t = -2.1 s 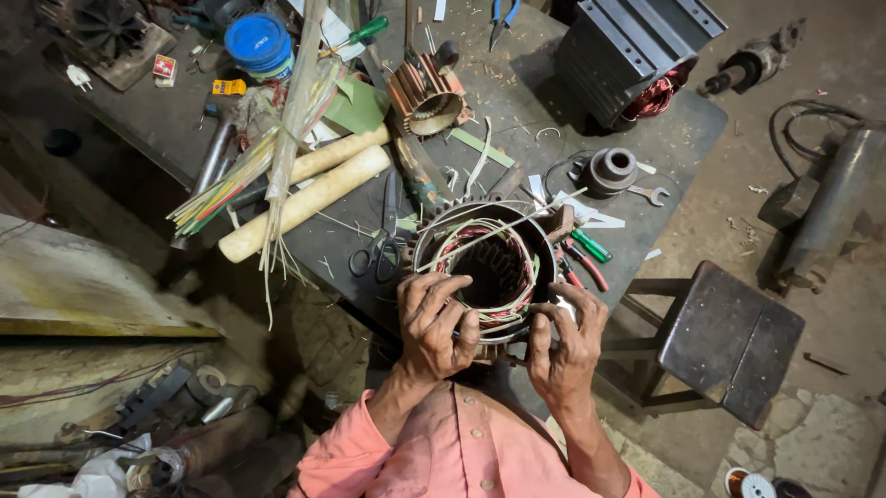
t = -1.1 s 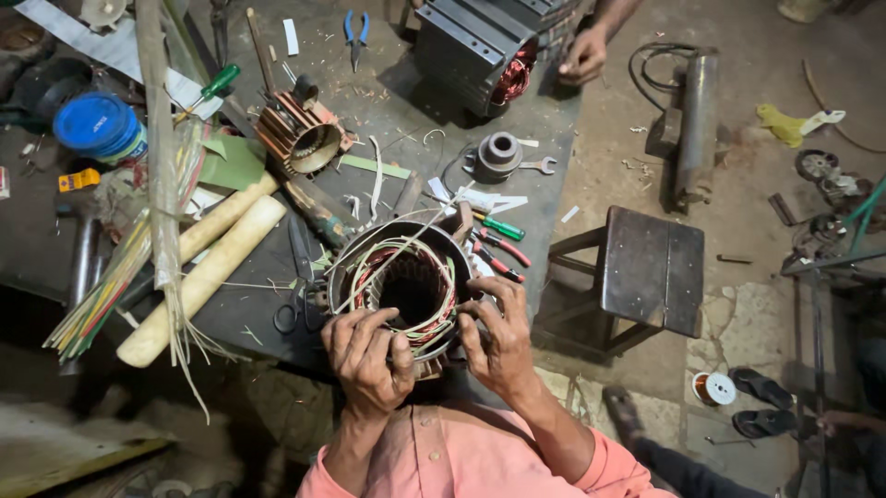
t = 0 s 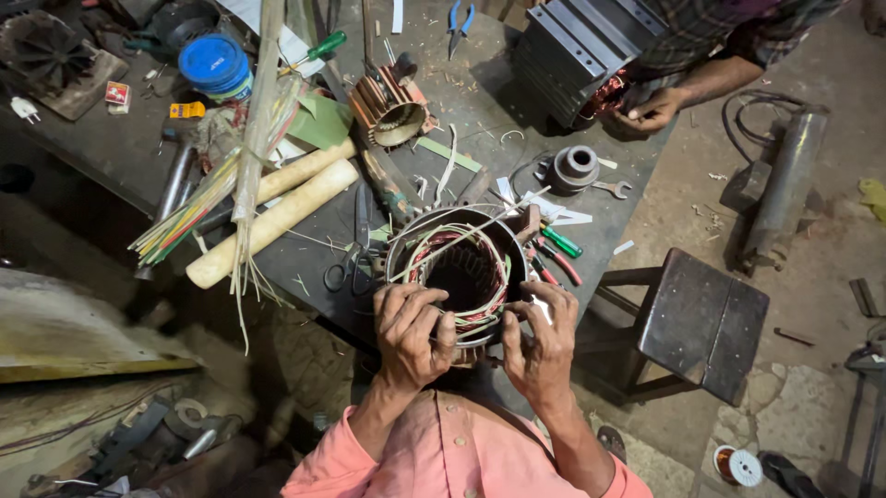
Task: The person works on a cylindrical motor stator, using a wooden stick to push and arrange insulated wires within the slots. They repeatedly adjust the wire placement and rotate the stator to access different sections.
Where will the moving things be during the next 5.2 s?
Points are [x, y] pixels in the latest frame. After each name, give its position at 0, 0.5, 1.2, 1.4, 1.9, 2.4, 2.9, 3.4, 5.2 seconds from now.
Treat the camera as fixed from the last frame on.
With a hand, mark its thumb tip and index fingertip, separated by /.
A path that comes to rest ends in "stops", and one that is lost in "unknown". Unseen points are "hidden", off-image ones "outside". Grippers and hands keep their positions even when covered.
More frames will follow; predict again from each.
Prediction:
cylindrical motor stator with wire windings: [457, 277] [456, 276] [455, 275] [454, 275] [453, 275] [452, 274] [454, 274] [456, 271] [450, 251]
right hand: [510, 314]/[512, 305] [508, 313]/[512, 304] [509, 313]/[512, 306] [510, 314]/[511, 306] [509, 315]/[511, 306] [509, 313]/[510, 305] [509, 313]/[511, 305] [494, 316]/[504, 303] [443, 303]/[461, 285]

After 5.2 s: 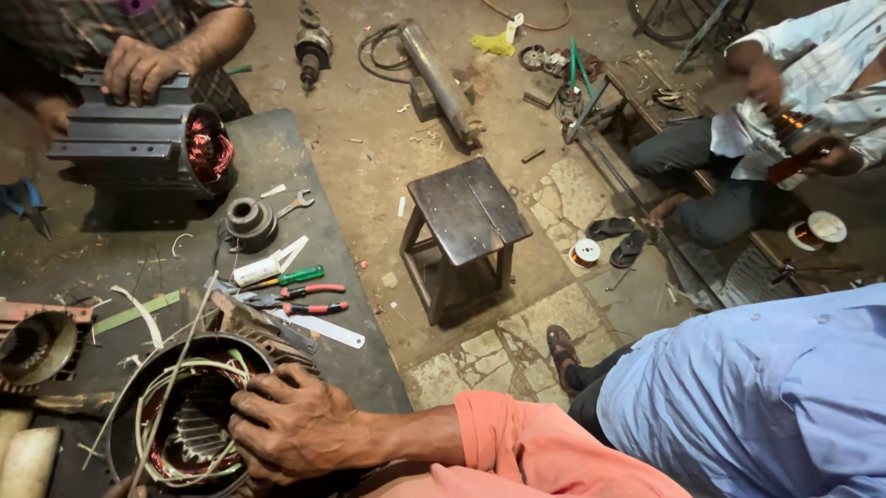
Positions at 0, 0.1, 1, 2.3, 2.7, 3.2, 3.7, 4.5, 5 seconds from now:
cylindrical motor stator with wire windings: [191, 415] [189, 422] [227, 403] [195, 444] [206, 426] [214, 411] [216, 411] [191, 428] [186, 440]
thin pale stick: hidden [171, 385] [207, 375] hidden [109, 414] stops
right hand: [238, 455]/[236, 424] [241, 458]/[236, 424] [268, 432]/[250, 405] [153, 435]/[117, 437] [204, 459]/[175, 457] [211, 460]/[194, 457] [207, 467]/[191, 463] outside outside

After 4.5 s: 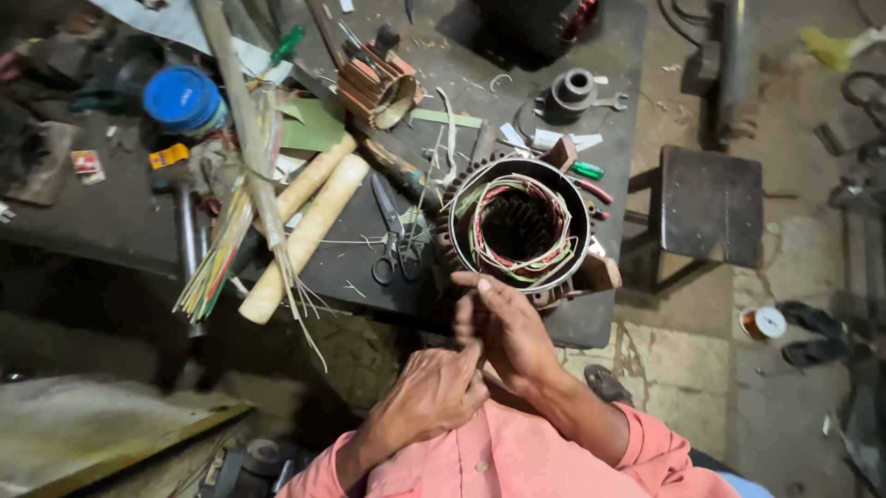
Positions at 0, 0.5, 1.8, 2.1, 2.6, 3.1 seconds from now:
cylindrical motor stator with wire windings: [518, 225] [508, 232] [505, 239] [505, 236] [509, 232] [506, 223]
left hand: [481, 377]/[468, 368] [454, 262]/[466, 226] [487, 285]/[475, 276] [486, 283]/[478, 273] [486, 275]/[483, 268] [423, 253]/[428, 242]
right hand: [482, 286]/[456, 283] [481, 314]/[473, 297] [539, 324]/[538, 310] [587, 370]/[584, 359] [535, 332]/[547, 298] [529, 305]/[515, 282]

